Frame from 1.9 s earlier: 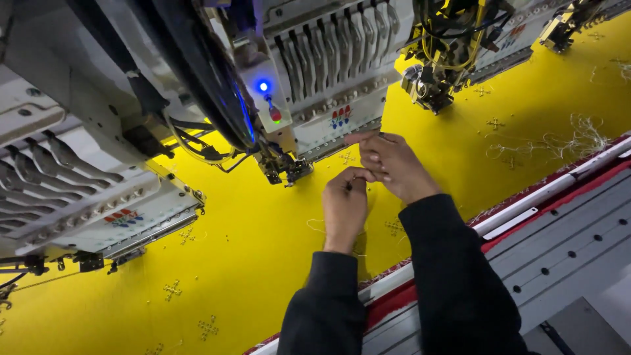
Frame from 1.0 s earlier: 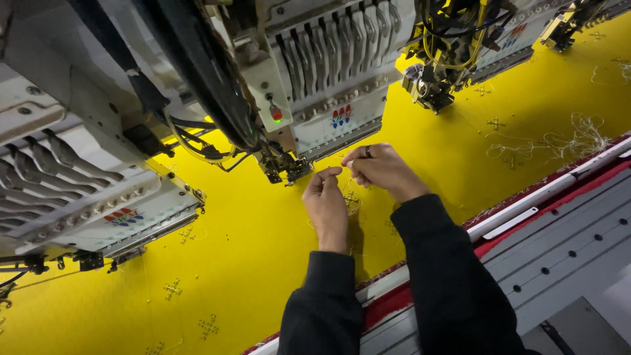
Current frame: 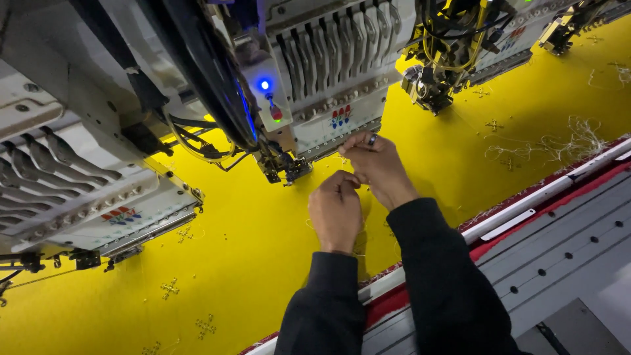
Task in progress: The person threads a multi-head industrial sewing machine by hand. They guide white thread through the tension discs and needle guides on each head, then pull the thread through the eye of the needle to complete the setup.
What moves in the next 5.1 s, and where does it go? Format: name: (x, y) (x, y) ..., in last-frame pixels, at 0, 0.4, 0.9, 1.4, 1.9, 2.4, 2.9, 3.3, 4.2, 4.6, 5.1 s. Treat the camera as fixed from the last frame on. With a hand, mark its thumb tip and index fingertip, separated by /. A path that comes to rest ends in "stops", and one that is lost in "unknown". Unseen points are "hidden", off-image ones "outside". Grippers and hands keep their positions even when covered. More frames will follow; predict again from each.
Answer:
white thread: hidden hidden hidden hidden (321, 175) (317, 180) (323, 175) (323, 177) (335, 180) (332, 183) (317, 186)
left hand: (345, 181)/(360, 182) (365, 193)/(356, 179) (331, 207)/(333, 200) (321, 196)/(322, 195) (321, 185)/(321, 171) (320, 185)/(323, 181) (318, 182)/(325, 179) (315, 178)/(322, 179) (333, 192)/(341, 184) (327, 197)/(336, 194) (299, 188)/(309, 180)
right hand: (345, 154)/(342, 145) (344, 163)/(340, 157) (346, 229)/(348, 192) (325, 198)/(330, 200) (329, 176)/(322, 175) (323, 165)/(330, 159) (327, 170)/(330, 161) (334, 179)/(328, 180) (331, 162)/(317, 157) (327, 173)/(322, 170) (327, 188)/(325, 189)

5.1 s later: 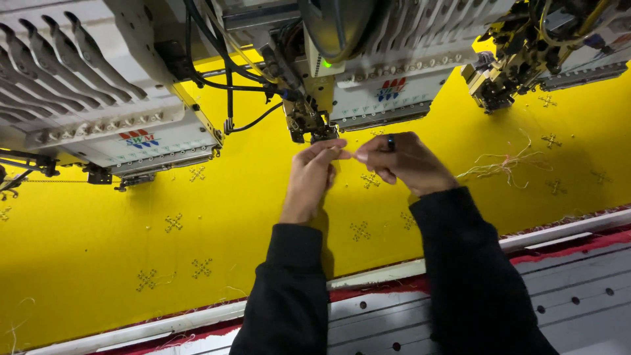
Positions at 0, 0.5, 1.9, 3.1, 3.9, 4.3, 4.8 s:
white thread: (352, 155) (364, 161) (370, 157) (341, 151) (488, 16) (471, 54) (443, 111)
left hand: (334, 152)/(346, 146) (348, 170)/(369, 164) (354, 173)/(367, 182) (348, 166)/(352, 170) outside (451, 161)/(430, 162) (433, 101)/(419, 137)
right hand: (363, 159)/(358, 160) (366, 165)/(365, 169) (391, 125)/(377, 130) (337, 141)/(350, 172) (461, 107)/(489, 121) (500, 43)/(477, 55) (469, 113)/(466, 128)

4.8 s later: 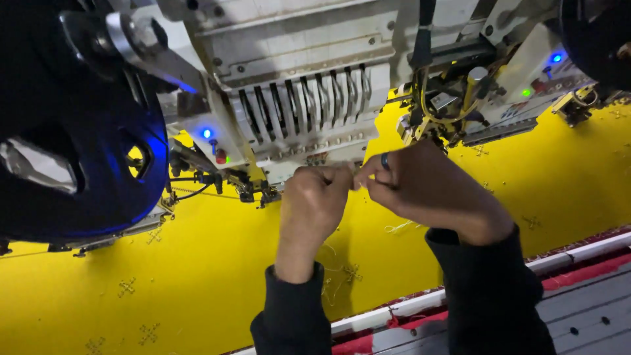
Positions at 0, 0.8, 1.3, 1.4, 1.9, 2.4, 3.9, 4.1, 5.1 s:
white thread: (355, 180) (365, 159) (367, 142) (366, 141) (362, 142) (367, 204) (365, 171) (362, 172) (359, 174)
left hand: (346, 172)/(334, 204) (365, 161)/(362, 156) (352, 151)/(366, 144) (349, 151)/(362, 146) (353, 149)/(357, 159) (361, 198)/(365, 209) (349, 181)/(355, 182) stops
right hand: (375, 182)/(379, 193) (378, 161)/(368, 155) (379, 138)/(376, 130) (378, 137)/(374, 129) (371, 141)/(360, 135) (372, 199)/(369, 202) (373, 158)/(374, 157) (368, 160)/(369, 162) (368, 163)/(371, 173)

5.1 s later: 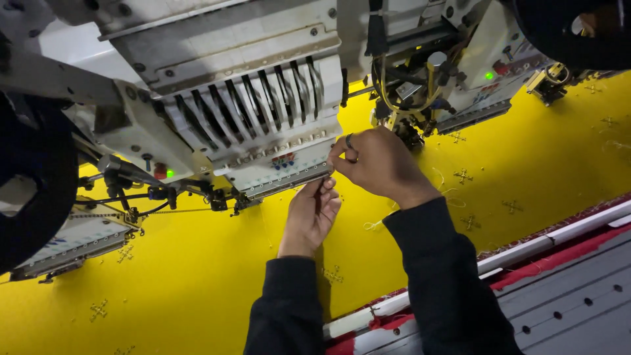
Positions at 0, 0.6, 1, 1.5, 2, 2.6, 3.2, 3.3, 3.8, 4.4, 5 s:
white thread: (329, 168) (330, 167) (330, 166) (331, 166) (332, 166) (328, 166) (321, 186) (320, 189) (330, 185) (321, 183) (325, 193)
left hand: (318, 177)/(325, 176) (319, 176)/(325, 176) (317, 178)/(324, 176) (318, 178)/(322, 177) (318, 180)/(320, 178) (317, 178)/(319, 178) (318, 185)/(319, 197) (315, 186)/(315, 196) (312, 182)/(315, 186) (315, 183)/(316, 181) (314, 201)/(328, 191)
right hand: (336, 156)/(341, 166) (339, 154)/(339, 158) (339, 153)/(336, 149) (340, 153)/(337, 150) (340, 153)/(343, 160) (336, 155)/(343, 167) (328, 189)/(340, 193) (324, 192)/(338, 196) (347, 181)/(347, 187) (327, 185)/(329, 185) (336, 198)/(328, 196)

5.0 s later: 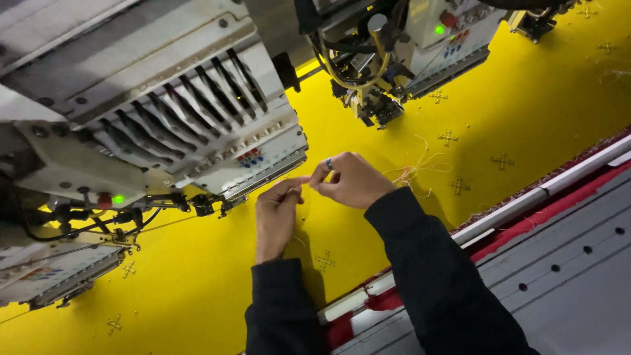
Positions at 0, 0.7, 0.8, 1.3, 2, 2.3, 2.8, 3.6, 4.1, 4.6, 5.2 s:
white thread: hidden hidden hidden hidden (302, 173) (310, 171) (287, 209) (298, 195) (302, 169) (300, 170) (297, 172)
left hand: (298, 191)/(310, 179) (316, 207)/(332, 202) (318, 203)/(333, 197) (295, 222)/(299, 223) (304, 202)/(290, 171) (331, 212)/(358, 251) (284, 194)/(293, 220) (299, 195)/(295, 189) (293, 175)/(296, 179) (292, 174)/(295, 185) (294, 181)/(293, 183)
right hand: (319, 184)/(312, 184) (303, 171)/(294, 165) (298, 174)/(293, 166) (298, 219)/(313, 215) (305, 171)/(303, 170) (308, 155)/(308, 152) (291, 211)/(298, 215) (305, 186)/(299, 184) (312, 163)/(308, 162) (308, 168)/(307, 167) (303, 171)/(300, 163)

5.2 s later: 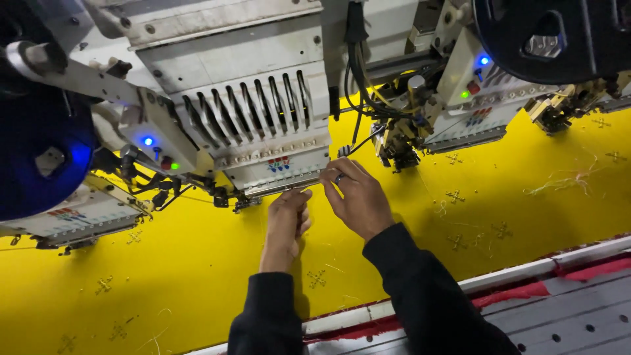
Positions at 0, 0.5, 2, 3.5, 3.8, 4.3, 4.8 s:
right hand: (322, 184)/(321, 176) (323, 182)/(323, 178) (328, 189)/(331, 201) (325, 188)/(330, 182) (340, 183)/(332, 183) (329, 180)/(330, 173) (345, 175)/(342, 177)

